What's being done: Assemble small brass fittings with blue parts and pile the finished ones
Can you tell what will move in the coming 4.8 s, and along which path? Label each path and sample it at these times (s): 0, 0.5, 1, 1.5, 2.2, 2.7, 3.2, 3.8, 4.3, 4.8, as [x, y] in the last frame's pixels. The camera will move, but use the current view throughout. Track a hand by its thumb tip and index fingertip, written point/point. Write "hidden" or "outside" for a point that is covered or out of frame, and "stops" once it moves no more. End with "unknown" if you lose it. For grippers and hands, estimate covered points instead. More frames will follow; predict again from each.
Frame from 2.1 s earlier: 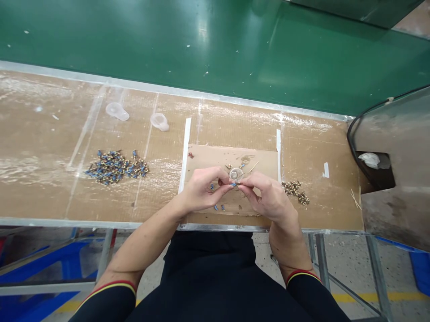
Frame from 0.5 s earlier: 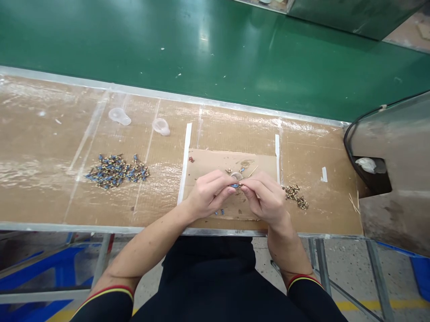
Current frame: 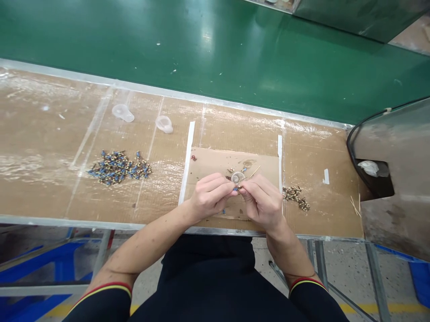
small blue part: [236, 189] [234, 190] [136, 179] hidden hidden hidden hidden hidden hidden hidden
small brass fitting: [239, 188] [238, 189] [141, 177] hidden hidden hidden hidden hidden hidden hidden
small blue part: [217, 211] [217, 211] [217, 211] [217, 211] [218, 187] [228, 174] [218, 166] [222, 169] [231, 177] [236, 183]
left hand: [238, 192]/[237, 194] [238, 192]/[236, 194] [141, 177]/[137, 189] [192, 206]/[197, 207] [215, 186]/[220, 189] [226, 176]/[228, 170] [217, 167]/[217, 163] [221, 171]/[222, 170] [230, 179]/[232, 175] [234, 183]/[236, 179]
right hand: [242, 188]/[233, 191] [240, 188]/[232, 194] [265, 178]/[266, 193] [252, 168]/[254, 175] [245, 174]/[244, 178] [240, 173]/[237, 167] [240, 176]/[234, 178] [236, 175]/[238, 180] [260, 171]/[260, 178] [257, 177]/[257, 182]

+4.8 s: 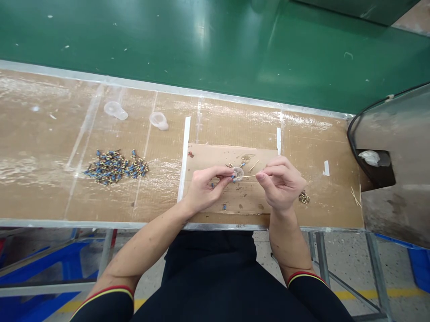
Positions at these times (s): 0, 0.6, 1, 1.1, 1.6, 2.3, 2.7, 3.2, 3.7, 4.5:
small blue part: [234, 178] [234, 178] [234, 178] [233, 178] [229, 180] [221, 169] [217, 165] [221, 168] [237, 182] [237, 181]
small brass fitting: hidden hidden hidden hidden hidden hidden hidden [284, 183] [252, 183] [241, 181]
wooden toothpick: [248, 176] [245, 176] [244, 176] [248, 176] [241, 171] [240, 175] hidden hidden hidden hidden
left hand: [233, 178]/[235, 174] [233, 178]/[235, 174] [232, 178]/[235, 175] [232, 178]/[235, 175] [229, 183]/[231, 180] [221, 171]/[221, 170] [217, 168]/[215, 168] [219, 170]/[218, 169] [236, 184]/[236, 185] [235, 182]/[237, 183]
right hand: [255, 171]/[255, 176] [251, 172]/[252, 176] [251, 172]/[253, 177] [257, 171]/[259, 175] [241, 170]/[240, 172] [270, 169]/[268, 165] [291, 177]/[291, 178] [285, 181]/[284, 183] [254, 181]/[254, 186] [243, 184]/[244, 182]

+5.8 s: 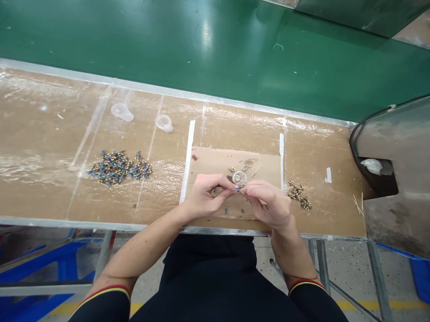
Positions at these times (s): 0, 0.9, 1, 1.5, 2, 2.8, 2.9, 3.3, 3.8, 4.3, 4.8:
small blue part: [238, 190] [237, 186] [236, 187] [240, 188] [239, 192] [239, 192] [221, 188] [229, 201] [231, 204] [237, 208] [238, 210]
small brass fitting: [241, 190] [241, 187] [240, 187] [244, 188] [242, 192] [244, 192] [226, 187] [233, 202] [234, 204] [242, 207] [242, 209]
left hand: [235, 189]/[235, 194] [236, 188]/[232, 188] [236, 188]/[233, 190] [239, 191]/[243, 188] [237, 194]/[243, 195] [234, 195]/[237, 193] [222, 193]/[224, 192] [232, 198]/[223, 216] [235, 202]/[228, 219] [236, 212]/[238, 208] [237, 211]/[238, 216]
right hand: [246, 192]/[241, 194] [247, 192]/[254, 183] [250, 193]/[258, 180] [246, 189]/[240, 189] [243, 193]/[237, 196] [250, 194]/[238, 191] [262, 192]/[247, 186] [238, 205]/[231, 201] [237, 204]/[232, 206] [243, 207]/[240, 210] [246, 211]/[241, 220]

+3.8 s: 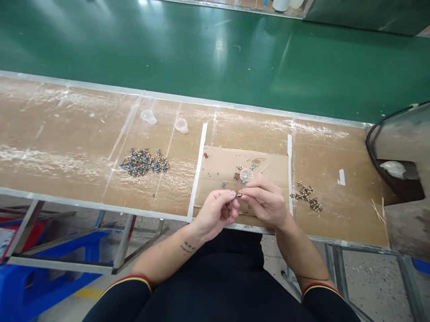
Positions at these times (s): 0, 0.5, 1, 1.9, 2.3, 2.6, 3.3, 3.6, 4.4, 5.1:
small blue part: [237, 195] [242, 198] [243, 200] [243, 207] [238, 206] [184, 178] hidden hidden hidden hidden
small brass fitting: [240, 195] [246, 197] [247, 199] [246, 206] [241, 205] [187, 176] hidden hidden hidden hidden
small blue part: [233, 205] [233, 205] [233, 205] [233, 205] [233, 205] [233, 205] [233, 205] [233, 207] [229, 190] [233, 172]
left hand: [241, 192]/[234, 209] [241, 201]/[243, 199] [242, 200]/[243, 206] [238, 205]/[241, 215] [235, 206]/[239, 211] [186, 179]/[187, 185] [214, 209]/[225, 206] [217, 204]/[231, 203] [225, 187]/[230, 192] [238, 174]/[232, 175]
right hand: [242, 195]/[238, 197] [248, 197]/[245, 200] [250, 200]/[246, 210] [247, 206]/[249, 216] [242, 206]/[242, 216] [280, 181]/[270, 185] [270, 168]/[267, 164] [272, 168]/[266, 157] [246, 173]/[247, 178] [246, 174]/[246, 179]

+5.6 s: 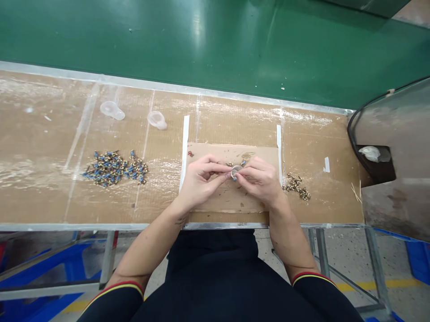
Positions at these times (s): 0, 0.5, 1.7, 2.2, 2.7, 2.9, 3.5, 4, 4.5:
small blue part: [231, 172] [232, 172] [235, 176] [233, 176] [233, 172] [233, 172] [237, 176] [241, 178] [241, 180]
small brass fitting: hidden hidden hidden hidden hidden [288, 175] [258, 173] [255, 177] [247, 178]
wooden toothpick: [237, 174] [250, 169] [248, 175] [243, 171] hidden hidden hidden hidden hidden
left hand: [233, 174]/[235, 171] [231, 173]/[232, 160] [232, 175]/[238, 168] [235, 179]/[229, 180] [231, 173]/[228, 174] [230, 173]/[227, 173] [235, 177]/[237, 178] [239, 180]/[242, 184] [240, 181]/[238, 174]
right hand: [237, 171]/[238, 178] [257, 166]/[256, 174] [258, 172]/[257, 177] [248, 168]/[246, 168] [288, 173]/[289, 171] [287, 177]/[286, 176] [259, 175]/[257, 175] [253, 177]/[251, 176] [247, 179]/[246, 178]

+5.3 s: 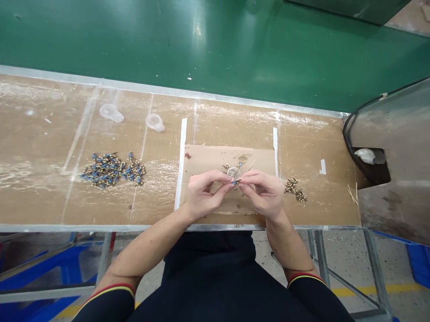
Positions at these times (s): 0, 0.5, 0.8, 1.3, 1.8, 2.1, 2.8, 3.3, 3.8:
small blue part: [235, 182] [235, 184] [234, 185] [236, 182] [235, 186] [234, 189] [234, 193] [236, 189] [234, 195]
small brass fitting: [239, 182] [238, 183] [237, 184] [240, 181] [239, 186] [238, 188] [238, 191] [240, 188] [237, 194]
left hand: [235, 184]/[233, 182] [234, 185]/[224, 196] [233, 186]/[225, 198] [236, 187]/[231, 183] [235, 189]/[236, 192] [235, 191]/[235, 193] [237, 197]/[237, 195] [236, 194]/[238, 193] [236, 201]/[237, 198]
right hand: [238, 183]/[236, 184] [238, 185]/[235, 186] [238, 186]/[234, 187] [239, 184]/[239, 185] [238, 187]/[237, 186] [237, 190]/[234, 190] [238, 195]/[237, 196] [237, 191]/[237, 191] [237, 196]/[236, 200]

